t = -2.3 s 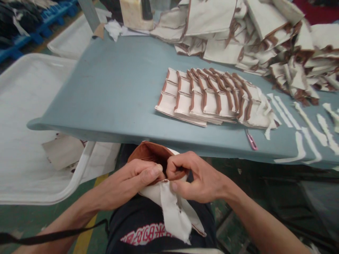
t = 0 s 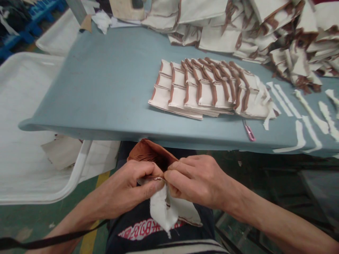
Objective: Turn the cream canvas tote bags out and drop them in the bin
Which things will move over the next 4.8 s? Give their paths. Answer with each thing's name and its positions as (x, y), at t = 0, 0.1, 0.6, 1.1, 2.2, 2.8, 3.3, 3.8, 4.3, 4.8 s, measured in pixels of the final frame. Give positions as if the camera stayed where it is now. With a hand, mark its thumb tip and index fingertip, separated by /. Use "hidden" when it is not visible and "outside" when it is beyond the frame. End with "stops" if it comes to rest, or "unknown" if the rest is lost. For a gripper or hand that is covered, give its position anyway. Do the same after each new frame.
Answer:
cream canvas tote bag with brown trim: (165, 183) (166, 184) (163, 190) (160, 187) (162, 186) (161, 186) (161, 184) (160, 187) (162, 182) (161, 188)
white fabric strip: (162, 208) (162, 209) (164, 228) (162, 217) (164, 215) (165, 214) (169, 213) (169, 214) (169, 206) (168, 217)
left hand: (160, 181)/(156, 193) (159, 181)/(154, 191) (155, 207)/(154, 213) (155, 189)/(149, 199) (159, 184)/(153, 196) (156, 172)/(148, 195) (160, 188)/(151, 197) (160, 184)/(142, 199) (158, 179)/(150, 195) (157, 184)/(146, 199)
right hand: (168, 173)/(172, 184) (168, 175)/(173, 187) (183, 163)/(175, 167) (169, 180)/(164, 186) (171, 183)/(171, 188) (170, 182)/(168, 188) (172, 180)/(168, 186) (170, 182)/(167, 193) (170, 178)/(167, 184) (169, 187)/(169, 191)

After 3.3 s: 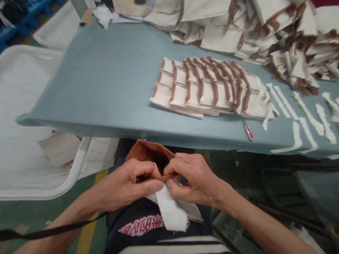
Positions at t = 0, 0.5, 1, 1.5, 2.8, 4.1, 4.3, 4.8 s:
cream canvas tote bag with brown trim: (163, 181) (162, 183) (163, 179) (162, 184) (160, 187) (160, 193) (163, 191) (161, 187)
white fabric strip: (171, 208) (171, 209) (170, 202) (169, 212) (165, 214) (169, 213) (174, 218) (180, 204)
left hand: (162, 184)/(152, 193) (162, 180)/(143, 194) (160, 175)/(151, 191) (159, 180)/(148, 195) (156, 184)/(142, 195) (159, 182)/(152, 197) (156, 181)/(148, 198) (164, 168)/(148, 179)
right hand: (173, 176)/(169, 182) (172, 179)/(168, 189) (171, 175)/(168, 181) (170, 184)/(170, 188) (165, 175)/(173, 188) (168, 172)/(172, 187) (155, 181)/(180, 189) (170, 160)/(174, 180)

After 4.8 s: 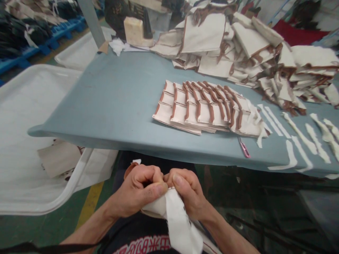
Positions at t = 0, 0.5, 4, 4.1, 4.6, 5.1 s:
cream canvas tote bag with brown trim: (162, 203) (167, 202) (4, 144) stops
cream canvas tote bag with brown trim: (165, 107) (165, 107) (165, 107) (165, 107) (167, 104) (137, 122)
white fabric strip: (179, 222) (172, 225) hidden hidden hidden hidden
left hand: (166, 185)/(149, 195) (165, 186)/(149, 203) (118, 123)/(120, 127) (143, 117)/(139, 120) (158, 105)/(157, 107) (106, 116)/(103, 115)
right hand: (171, 178)/(173, 197) (170, 184)/(178, 195) (177, 195)/(173, 183) (187, 149)/(180, 150) (184, 124)/(182, 117) (185, 125)/(187, 117)

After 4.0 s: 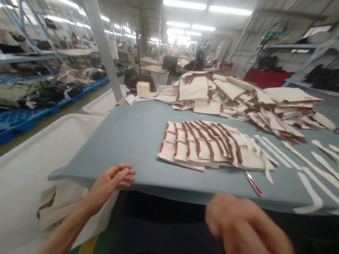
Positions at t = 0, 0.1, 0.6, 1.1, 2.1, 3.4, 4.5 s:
cream canvas tote bag with brown trim: (169, 146) (169, 146) (173, 144) (149, 165) (188, 239) (168, 234) (173, 228)
left hand: (133, 168)/(132, 169) (153, 159)/(148, 160) (165, 144)/(164, 145) (124, 162)/(121, 159) (175, 212)/(165, 231) (167, 230)/(175, 243) (169, 222)/(172, 230)
right hand: (190, 253)/(185, 235) (195, 191)/(188, 191) (189, 161)/(186, 154) (191, 162)/(191, 154) (197, 238)/(196, 244) (172, 237)/(175, 237) (171, 218)/(176, 228)

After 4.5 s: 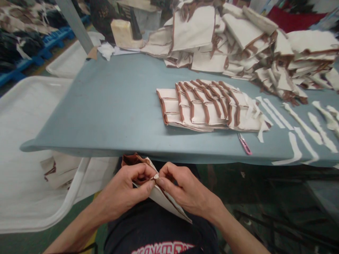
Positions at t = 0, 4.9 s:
left hand: (154, 182)/(158, 188) (150, 155)/(146, 167)
right hand: (156, 180)/(162, 187) (182, 131)/(183, 141)

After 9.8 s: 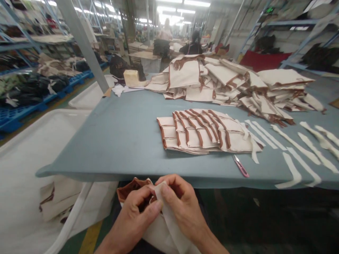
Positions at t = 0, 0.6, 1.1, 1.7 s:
cream canvas tote bag with brown trim: (154, 226) (145, 222) (151, 224) (153, 224)
white fabric strip: (169, 215) (169, 229) (170, 234) (174, 234)
left hand: (163, 199)/(162, 204) (157, 206)/(151, 215) (153, 206)/(153, 222) (155, 204)/(152, 222)
right hand: (160, 184)/(159, 191) (158, 206)/(163, 216) (155, 209)/(160, 215) (154, 208)/(161, 211)

